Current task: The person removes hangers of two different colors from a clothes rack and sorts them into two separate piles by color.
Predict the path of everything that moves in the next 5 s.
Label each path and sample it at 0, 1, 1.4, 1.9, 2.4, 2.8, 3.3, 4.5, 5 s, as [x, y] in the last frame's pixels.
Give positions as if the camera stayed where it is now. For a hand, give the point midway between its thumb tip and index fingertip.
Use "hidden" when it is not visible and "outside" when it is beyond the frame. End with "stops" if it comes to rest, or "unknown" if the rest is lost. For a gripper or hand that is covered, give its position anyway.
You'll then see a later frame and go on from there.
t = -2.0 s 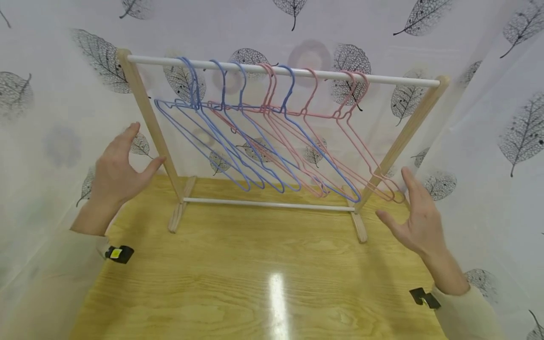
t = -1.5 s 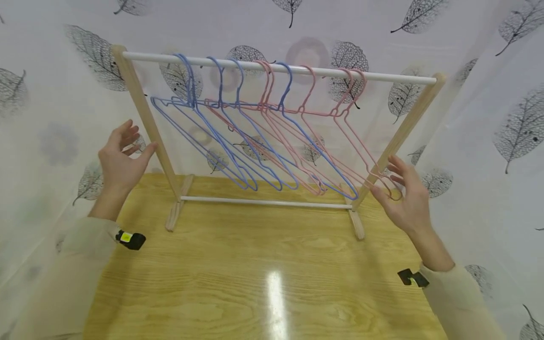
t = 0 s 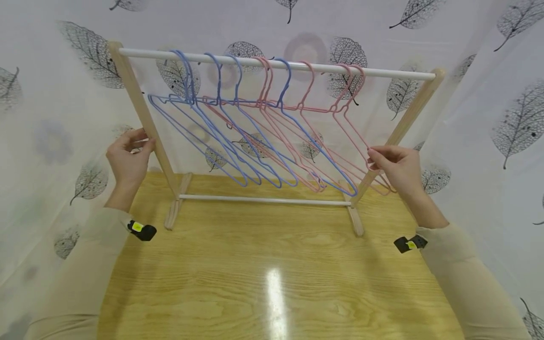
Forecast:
pink wire hanger: [344, 114] [360, 106] [379, 108] [402, 122] [411, 120] [422, 135] [409, 163] [354, 225] [336, 230]
right hand: [368, 152] [386, 149] [404, 153] [427, 167] [437, 167] [445, 184] [435, 207] [384, 247] [370, 253]

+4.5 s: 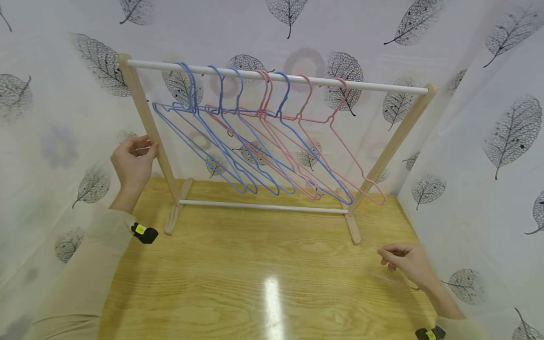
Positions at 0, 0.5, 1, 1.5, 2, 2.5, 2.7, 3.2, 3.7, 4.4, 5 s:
pink wire hanger: [350, 231] [333, 236] [330, 234] [330, 231] stops
right hand: [380, 253] [367, 260] [366, 255] [366, 251] [369, 240] [382, 215] [387, 203] [382, 181] [369, 166] [359, 174] [366, 171]

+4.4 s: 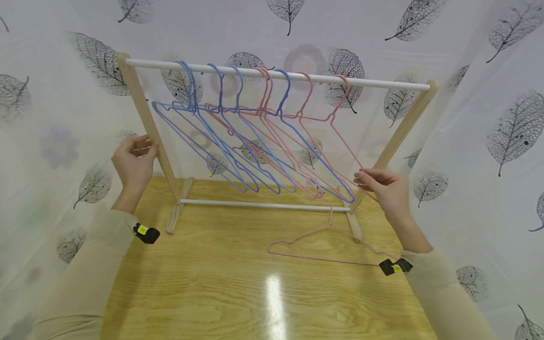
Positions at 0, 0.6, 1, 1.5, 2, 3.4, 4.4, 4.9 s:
pink wire hanger: [331, 121] [337, 116] [346, 114] [366, 116] [372, 140] [398, 167] [352, 215] [333, 223]
right hand: [360, 172] [367, 169] [377, 169] [397, 173] [410, 196] [431, 223] [386, 244] [379, 246]

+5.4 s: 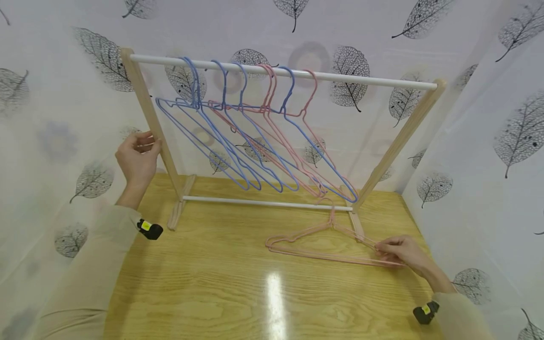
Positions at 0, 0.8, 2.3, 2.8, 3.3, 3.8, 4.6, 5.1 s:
pink wire hanger: [303, 115] [303, 115] [303, 115] [303, 115] [302, 115] [306, 114] [330, 107] [350, 117]
right hand: [377, 247] [383, 239] [348, 172] [337, 172] [330, 166] [338, 162] [362, 160] [382, 172]

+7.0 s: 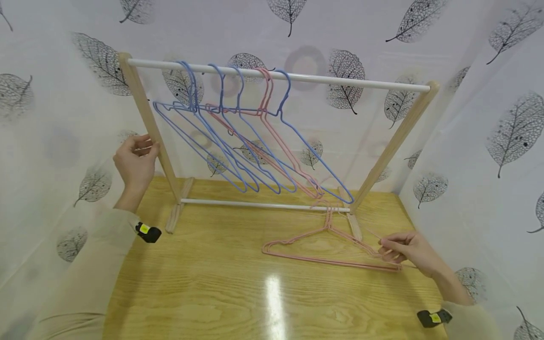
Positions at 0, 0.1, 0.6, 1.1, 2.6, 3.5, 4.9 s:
pink wire hanger: [338, 211] [334, 215] [329, 224] stops
blue wire hanger: [280, 116] [280, 116] [280, 116] [280, 116] [280, 116] [279, 116] [299, 110]
right hand: [381, 244] [380, 246] [377, 247] [373, 247] [367, 192] [330, 172] [344, 165]

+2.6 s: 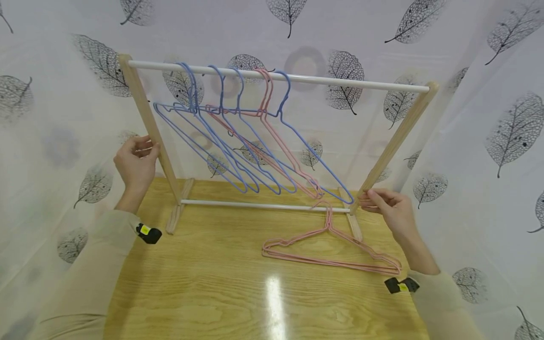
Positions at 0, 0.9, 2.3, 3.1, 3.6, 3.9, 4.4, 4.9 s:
blue wire hanger: [280, 117] [279, 116] [299, 111] [327, 137] [319, 159] [302, 176] [264, 196] [228, 214]
right hand: [366, 192] [330, 172] [344, 165] [373, 194] [361, 211] [343, 221] [308, 234] [275, 243]

